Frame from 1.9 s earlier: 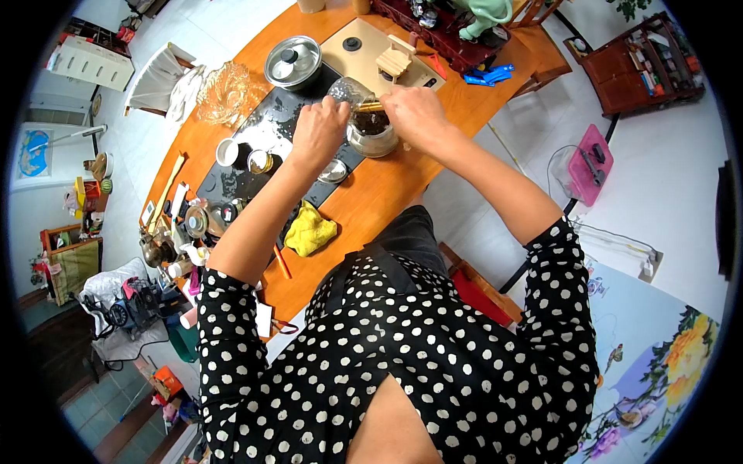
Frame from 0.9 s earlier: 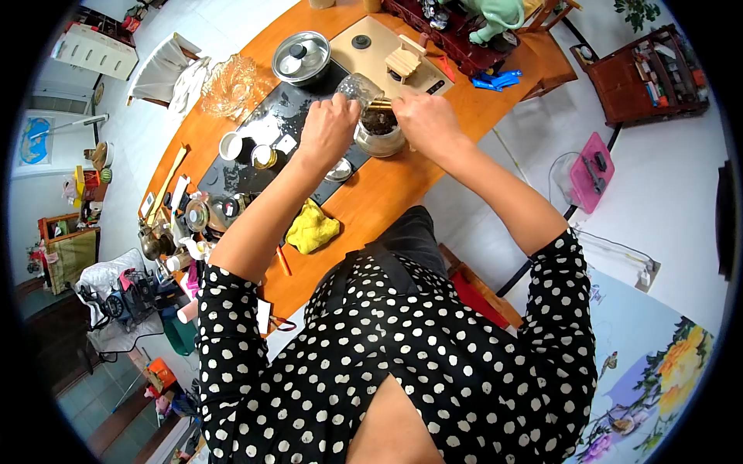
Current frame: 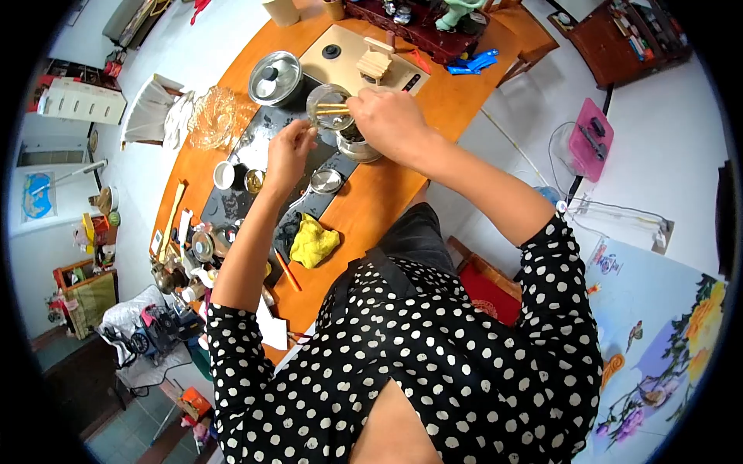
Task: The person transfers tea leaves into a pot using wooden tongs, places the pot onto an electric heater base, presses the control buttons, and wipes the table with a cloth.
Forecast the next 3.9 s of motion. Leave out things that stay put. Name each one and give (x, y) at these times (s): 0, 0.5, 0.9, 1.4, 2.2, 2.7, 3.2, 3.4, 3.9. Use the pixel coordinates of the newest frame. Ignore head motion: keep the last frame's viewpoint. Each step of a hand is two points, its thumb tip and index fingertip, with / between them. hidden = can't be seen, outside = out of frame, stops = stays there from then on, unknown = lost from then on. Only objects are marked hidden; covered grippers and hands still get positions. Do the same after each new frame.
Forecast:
wooden tea tongs: (333, 109) (351, 97) (349, 104) (355, 109) (359, 116) (347, 100) (339, 110) (331, 113) (341, 111)
left hand: (313, 131)/(311, 129) (321, 127)/(314, 125) (320, 129)/(315, 125) (328, 128)/(320, 126) (323, 128)/(316, 127) (318, 126)/(314, 121) (307, 129)/(302, 123) stops
right hand: (364, 112)/(364, 110) (374, 116)/(377, 111) (374, 108)/(376, 107) (377, 111)/(379, 108) (384, 124)/(386, 121) (372, 108)/(375, 107) (370, 118)/(371, 114) (367, 133)/(369, 128) (374, 126)/(373, 121)

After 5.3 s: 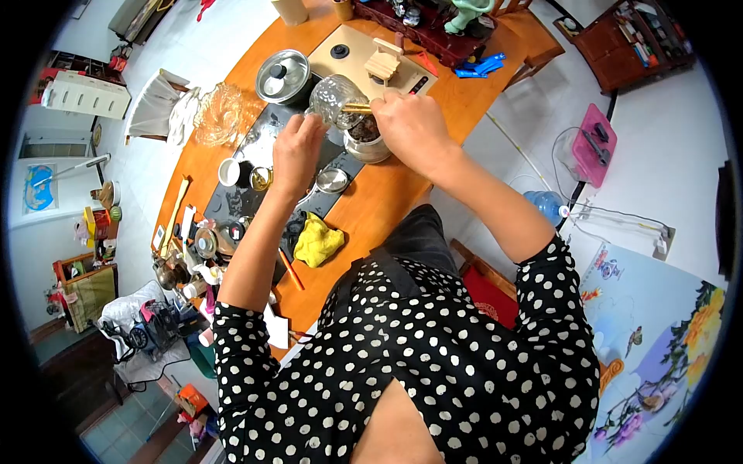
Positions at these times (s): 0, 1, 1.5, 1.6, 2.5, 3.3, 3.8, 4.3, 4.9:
small clear glass pitcher: (338, 101) (336, 100) (334, 107) (334, 104) (339, 104) (336, 99) (329, 103) (322, 102) (327, 96)
wooden tea tongs: (358, 109) (361, 108) (361, 111) (362, 111) (365, 122) (368, 106) (384, 124) (380, 99) (362, 105)
left hand: (325, 128)/(319, 123) (331, 126)/(323, 125) (329, 131)/(321, 129) (328, 131)/(321, 129) (330, 130)/(327, 127) (329, 122)/(319, 121) (319, 123)/(311, 122) (304, 129)/(298, 126) (308, 122)/(310, 121)
right hand: (386, 113)/(387, 113) (391, 113)/(391, 110) (390, 122)/(391, 118) (390, 120)/(390, 117) (398, 130)/(394, 126) (401, 116)/(400, 113) (414, 130)/(413, 129) (411, 121)/(412, 117) (401, 128)/(402, 123)

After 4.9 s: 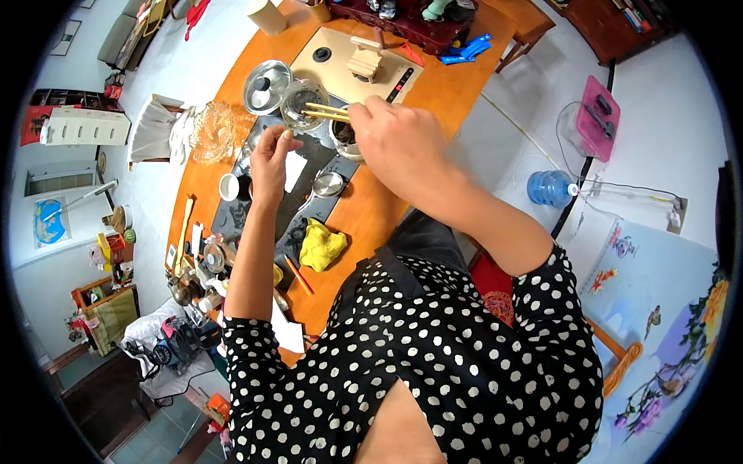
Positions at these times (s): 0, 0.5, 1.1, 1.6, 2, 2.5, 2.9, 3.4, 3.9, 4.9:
small clear glass pitcher: (304, 104) (307, 106) (310, 108) (310, 107) (309, 105) (307, 112) (277, 141) (274, 157) stops
wooden tea tongs: (327, 113) (311, 109) (327, 113) (335, 116) (346, 121) (352, 112) (357, 128) (344, 130) (340, 136) (339, 119)
left hand: (289, 134)/(292, 131) (293, 136)/(292, 134) (298, 137)/(293, 133) (305, 137)/(299, 134) (305, 133)/(299, 131) (304, 136)/(299, 134) (274, 156)/(277, 160) (272, 168)/(276, 171) (271, 170)/(277, 174) (277, 167)/(284, 170)
right hand: (371, 130)/(371, 124) (346, 122)/(345, 118) (357, 119)/(358, 115) (364, 121)/(366, 119) (379, 127)/(380, 126) (381, 117)/(383, 119) (380, 127)/(385, 128) (366, 125)/(373, 126) (366, 130)/(369, 129) (359, 116)/(360, 113)

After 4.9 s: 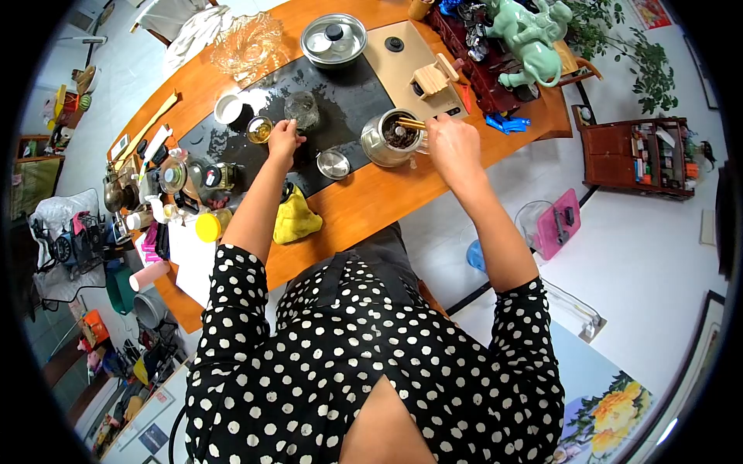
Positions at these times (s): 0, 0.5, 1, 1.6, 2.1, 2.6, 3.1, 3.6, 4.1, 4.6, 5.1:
wooden tea tongs: (412, 123) (416, 139) (413, 127) (401, 139) (405, 144) (402, 130) (419, 126) (419, 139) (422, 138) (411, 151) (415, 151)
left hand: (295, 119)/(298, 125) (297, 124)/(298, 127) (297, 126)/(292, 125) (342, 141)/(344, 142) (386, 144)/(383, 150) (383, 130)/(379, 139) stops
right hand: (433, 134)/(434, 131) (439, 144)/(440, 144) (436, 135)/(437, 136) (427, 149)/(428, 149) (431, 153)/(432, 152) (425, 137)/(428, 138) (441, 131)/(442, 133) (437, 148)/(442, 147) (442, 150)/(446, 144) (433, 177)/(432, 159) (439, 178)/(439, 159)

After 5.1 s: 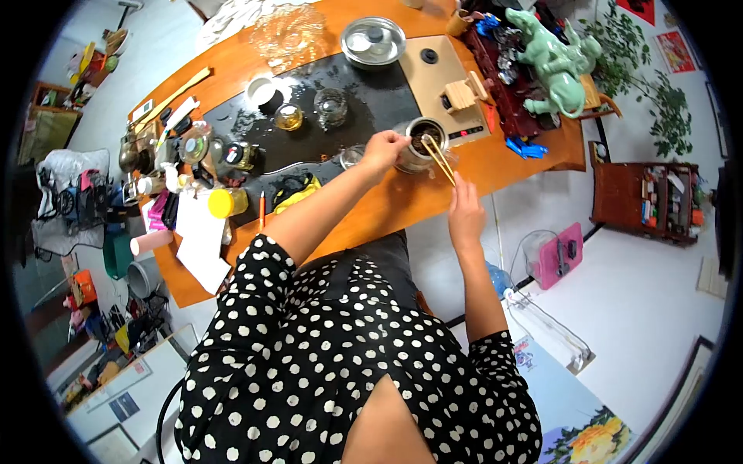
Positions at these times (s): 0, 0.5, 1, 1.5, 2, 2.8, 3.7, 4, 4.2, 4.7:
wooden tea tongs: (440, 159) (371, 128) (291, 120) (285, 114) (289, 107) (298, 95) (288, 112) (275, 113) (303, 117) (364, 73)
left hand: (410, 138)/(404, 147) (355, 149)/(356, 154) (283, 191)/(287, 196) (277, 195)/(280, 200) (289, 185)/(292, 191) (290, 180)/(294, 185) (301, 173)/(306, 176) (299, 145)/(312, 143) (309, 136)/(324, 134) (373, 93)/(371, 95)
right hand: (458, 188)/(461, 170) (400, 156)/(397, 136) (305, 117)/(310, 118) (306, 115)/(310, 117) (296, 111)/(300, 114) (317, 90)/(319, 88) (309, 113)/(311, 113) (310, 126)/(308, 119) (335, 127)/(332, 118) (395, 83)/(393, 74)

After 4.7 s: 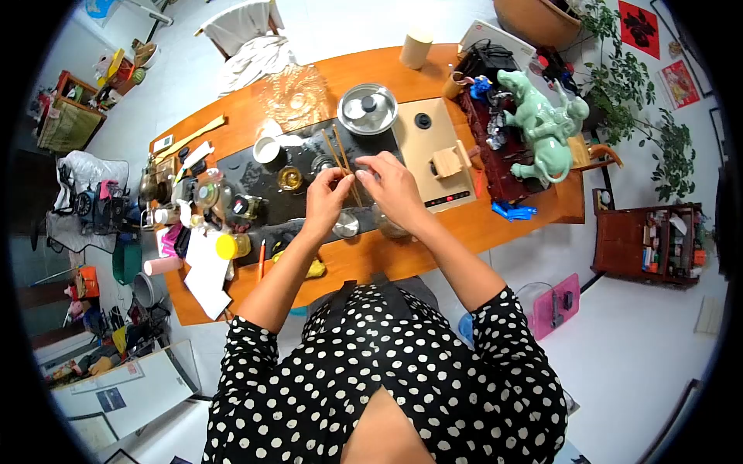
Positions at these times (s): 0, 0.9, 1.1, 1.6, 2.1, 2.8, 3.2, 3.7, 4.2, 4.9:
wooden tea tongs: (341, 160) (417, 126) (431, 111) (471, 64) (469, 68) (463, 67) hidden hidden hidden (480, 67)
glass teapot with metal infuser: (392, 222) (392, 222) (392, 222) (392, 222) (392, 222) (392, 222) (392, 222) (392, 222) (400, 212) (420, 183)
left hand: (350, 176)/(350, 176) (410, 162)/(397, 156) (386, 173)/(376, 169) (345, 211)/(343, 210) (327, 237)/(330, 237) (332, 243)/(336, 244) (361, 241)/(364, 244) (386, 249)/(386, 248) (379, 234)/(378, 219) (399, 181)/(396, 189)
right hand: (363, 174)/(364, 164) (413, 144)/(415, 144) (431, 127)/(437, 127) (469, 65)/(472, 66) (460, 70)/(470, 71) (460, 67)/(481, 63) (496, 151)/(496, 150) (442, 253)/(447, 239) (420, 229)/(425, 233) (447, 203)/(450, 206)

